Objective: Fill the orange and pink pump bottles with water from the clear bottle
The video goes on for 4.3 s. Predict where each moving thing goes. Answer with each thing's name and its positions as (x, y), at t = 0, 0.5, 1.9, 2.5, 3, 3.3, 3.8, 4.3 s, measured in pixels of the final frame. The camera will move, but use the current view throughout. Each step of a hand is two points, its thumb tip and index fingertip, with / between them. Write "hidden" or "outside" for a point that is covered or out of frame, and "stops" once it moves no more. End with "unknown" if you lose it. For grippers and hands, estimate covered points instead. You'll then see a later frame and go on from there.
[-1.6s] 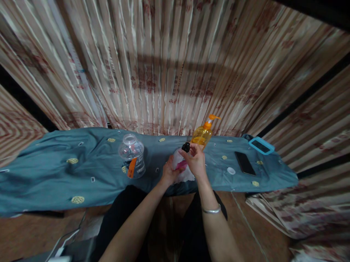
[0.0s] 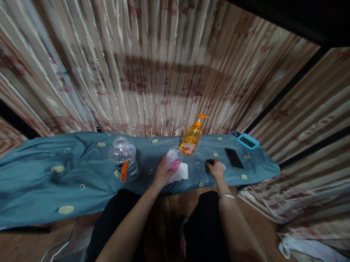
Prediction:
large clear water bottle: (125, 159) (125, 159) (151, 177) (203, 195) (209, 187) (203, 184) (204, 183) (208, 185)
right hand: (207, 160)/(210, 158) (205, 158)/(210, 152) (173, 197)/(169, 189) (218, 218)/(206, 209) (225, 206)/(214, 196) (217, 201)/(211, 193) (217, 199)/(212, 191) (224, 209)/(223, 193)

